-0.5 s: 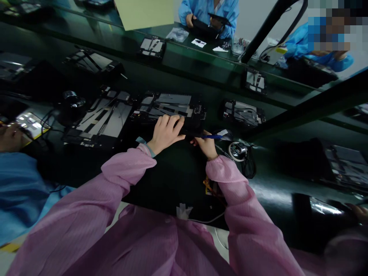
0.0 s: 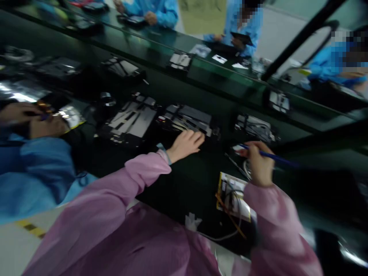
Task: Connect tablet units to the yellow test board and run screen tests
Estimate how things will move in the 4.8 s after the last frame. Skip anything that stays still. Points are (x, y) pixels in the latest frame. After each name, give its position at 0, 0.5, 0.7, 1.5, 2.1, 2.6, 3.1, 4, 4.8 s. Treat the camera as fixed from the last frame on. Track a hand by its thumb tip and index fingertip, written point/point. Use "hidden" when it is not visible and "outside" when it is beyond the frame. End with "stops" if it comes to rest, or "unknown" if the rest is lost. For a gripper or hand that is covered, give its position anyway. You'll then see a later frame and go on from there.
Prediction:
blue pen: (271, 157) (117, 117) (100, 107) (128, 147) (101, 165) (107, 124) (118, 159) (106, 155) (102, 155)
stack of silver-backed tablet units: (129, 120) (129, 120) (129, 120) (129, 120) (129, 113) (126, 107) (133, 116) (132, 109) (132, 109)
left hand: (201, 149)/(203, 134) (90, 141)/(96, 142) (90, 133)/(95, 131) (98, 133)/(102, 128) (89, 99)/(89, 101) (80, 89)/(85, 92) (96, 120)/(100, 121) (88, 92)/(99, 106) (88, 96)/(98, 109)
right hand: (243, 143)/(241, 144) (104, 118)/(113, 127) (93, 114)/(102, 121) (135, 146)/(141, 131) (105, 146)/(105, 144) (100, 123)/(105, 127) (124, 141)/(124, 140) (103, 146)/(106, 145) (103, 145)/(104, 147)

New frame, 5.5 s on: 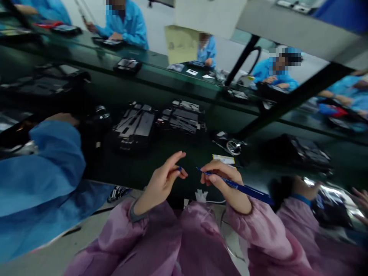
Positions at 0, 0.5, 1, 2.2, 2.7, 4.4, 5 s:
blue pen: (239, 187) (244, 211) (246, 214) hidden (257, 187) stops
black tablet screen unit: (181, 122) (181, 122) (181, 122) (186, 120) (202, 157) (197, 166) (189, 167)
left hand: (176, 169)/(179, 150) (230, 204)/(239, 184) (252, 202)/(251, 193) (188, 129)/(188, 121) (186, 169)/(197, 161) (176, 149)/(171, 148) (190, 161)/(190, 148)
right hand: (208, 175)/(201, 174) (247, 199)/(237, 205) (247, 199)/(235, 204) (205, 117)/(204, 120) (225, 163)/(221, 161) (243, 164)/(233, 163) (214, 171)/(210, 166)

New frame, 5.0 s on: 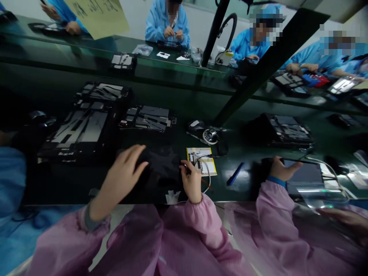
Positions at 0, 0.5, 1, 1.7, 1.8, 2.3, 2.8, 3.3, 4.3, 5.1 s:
black tablet screen unit: (151, 167) (143, 163) stops
orange ribbon cable: hidden hidden (191, 172) (194, 170) (193, 171) (191, 173) (190, 176) (190, 176) hidden (203, 176)
left hand: (148, 160)/(148, 146) (189, 164)/(194, 158) (187, 164)/(187, 163) (190, 163)/(200, 159) (189, 163)/(197, 161) (186, 163)/(187, 164) (186, 163)/(187, 165) (188, 163)/(189, 165) (190, 166)/(193, 163) (201, 174)/(203, 178)
right hand: (184, 165)/(180, 161) (195, 168)/(193, 165) (203, 169)/(198, 168) (199, 172)/(194, 169) (199, 172)/(194, 168) (199, 167)/(193, 165) (198, 167)/(193, 165) (197, 167)/(193, 165) (199, 167)/(193, 165) (209, 181)/(205, 183)

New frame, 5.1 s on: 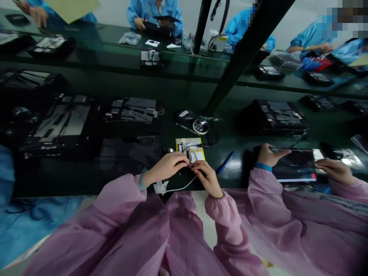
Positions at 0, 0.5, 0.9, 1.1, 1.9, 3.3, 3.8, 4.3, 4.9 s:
orange ribbon cable: (190, 165) (177, 158) stops
left hand: (187, 162)/(188, 166) (174, 165)/(175, 166) (174, 164)/(174, 166) (173, 165)/(174, 167) (173, 163)/(173, 166) (172, 162)/(173, 165) (171, 162)/(172, 165) (171, 162)/(172, 166) (170, 163)/(173, 161)
right hand: (195, 169)/(192, 171) (179, 164)/(176, 165) (177, 164)/(174, 165) (177, 164)/(174, 165) (177, 163)/(174, 165) (177, 161)/(172, 163) (176, 163)/(172, 164) (176, 163)/(173, 165) (178, 161)/(174, 161)

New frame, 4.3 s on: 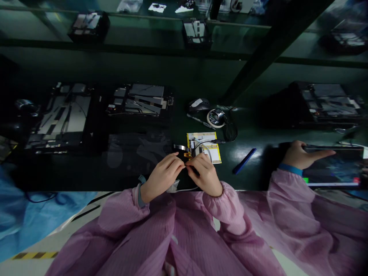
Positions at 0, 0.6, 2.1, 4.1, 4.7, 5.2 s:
black tablet screen unit: (139, 153) (139, 153) (142, 150) (140, 162) (141, 160) (142, 159)
left hand: (182, 165)/(184, 169) (181, 165)/(184, 163) (98, 143)/(111, 143) (98, 152)/(108, 148) (98, 148)/(107, 147) (96, 147)/(105, 146)
right hand: (188, 166)/(184, 167) (191, 165)/(186, 163) (157, 182)/(146, 175) (172, 182)/(169, 174) (173, 184)/(168, 179) (173, 184)/(168, 179)

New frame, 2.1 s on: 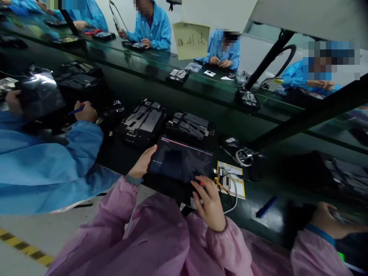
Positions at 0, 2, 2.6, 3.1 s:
black tablet screen unit: (182, 162) (176, 167) (178, 168) (179, 168)
left hand: (158, 145)/(162, 148) (152, 151)/(153, 151) (155, 149)/(156, 150) (155, 148)/(155, 149)
right hand: (196, 193)/(191, 182) (200, 200)/(200, 191) (201, 203)/(200, 195) (200, 203)/(198, 196)

